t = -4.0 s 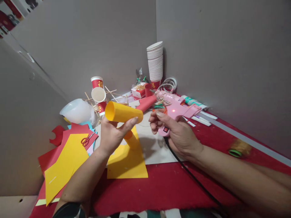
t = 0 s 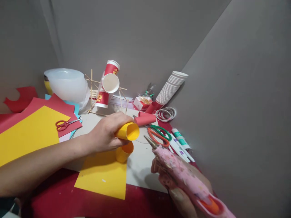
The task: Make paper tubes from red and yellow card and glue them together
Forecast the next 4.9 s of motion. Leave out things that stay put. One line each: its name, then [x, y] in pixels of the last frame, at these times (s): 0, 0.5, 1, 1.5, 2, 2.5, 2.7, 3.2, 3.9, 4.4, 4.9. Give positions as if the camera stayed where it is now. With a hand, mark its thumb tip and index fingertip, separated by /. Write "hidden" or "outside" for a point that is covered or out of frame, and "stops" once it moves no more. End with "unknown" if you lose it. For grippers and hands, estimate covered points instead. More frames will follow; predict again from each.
yellow paper tube: [127, 131] [129, 135] [131, 139] [131, 139] [131, 140] [131, 140] [131, 140] [131, 140] [132, 138] stops
pink hot glue gun: hidden [173, 184] [173, 185] [173, 185] [174, 184] [176, 184] [177, 182] [178, 180] [179, 175] stops
left hand: [129, 136]/[134, 127] [130, 138]/[136, 128] [132, 139]/[137, 130] [131, 137]/[137, 130] [130, 137]/[136, 130] [133, 139]/[136, 129] [135, 143]/[136, 130] [132, 144]/[138, 130] [129, 143]/[139, 131] [131, 143]/[139, 132] [131, 144]/[139, 133]

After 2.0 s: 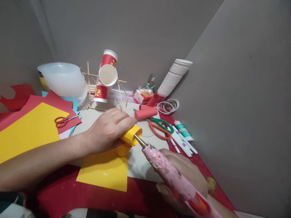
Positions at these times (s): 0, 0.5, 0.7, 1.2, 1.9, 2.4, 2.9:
pink hot glue gun: [176, 179] [178, 177] [178, 176] [179, 174] [181, 170] stops
left hand: [130, 132]/[136, 124] [132, 134]/[135, 124] [135, 138]/[136, 124] [131, 139]/[137, 124] [129, 138]/[139, 125] [131, 138]/[138, 127] [131, 139]/[139, 128]
right hand: [149, 179]/[155, 178] [151, 176]/[155, 176] [155, 175]/[156, 175] [160, 171]/[154, 167] [160, 167]/[152, 161] [160, 164]/[151, 155] [160, 164]/[151, 152]

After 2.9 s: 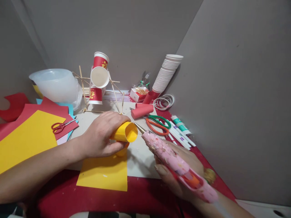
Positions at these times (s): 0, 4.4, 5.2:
yellow paper tube: [125, 132] [119, 122] [121, 125]
left hand: [126, 139]/[132, 127] [122, 128]/[126, 113] [128, 137]/[131, 117]

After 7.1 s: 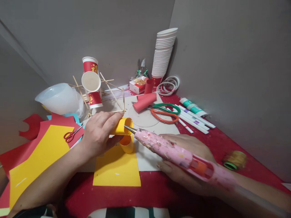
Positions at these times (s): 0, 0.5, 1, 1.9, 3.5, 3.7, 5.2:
yellow paper tube: [122, 127] [121, 126] [121, 125] [119, 123] [117, 121] stops
pink hot glue gun: [178, 157] [179, 160] [180, 162] [179, 163] [177, 160] [177, 160] hidden
right hand: [150, 158]/[146, 149] [151, 162]/[151, 158] [154, 157]/[168, 165] [152, 153]/[170, 165] [155, 153]/[165, 162] [157, 152]/[165, 162] unknown

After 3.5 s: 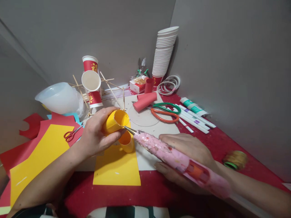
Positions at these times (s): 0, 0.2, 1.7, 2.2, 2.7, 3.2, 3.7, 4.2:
pink hot glue gun: [176, 160] [176, 161] hidden hidden [175, 150] [174, 145] [172, 150] [172, 147]

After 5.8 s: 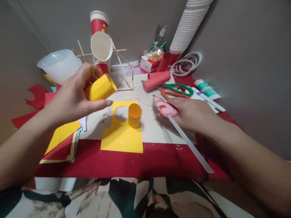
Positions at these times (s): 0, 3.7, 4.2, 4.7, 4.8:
yellow paper tube: [101, 88] [120, 122] [121, 121] [117, 123] [117, 124]
pink hot glue gun: [164, 107] hidden hidden [158, 114] [158, 114]
left hand: [113, 110]/[101, 87] [120, 127]/[123, 119] [127, 127]/[127, 113] [122, 130]/[110, 107] [123, 130]/[112, 112]

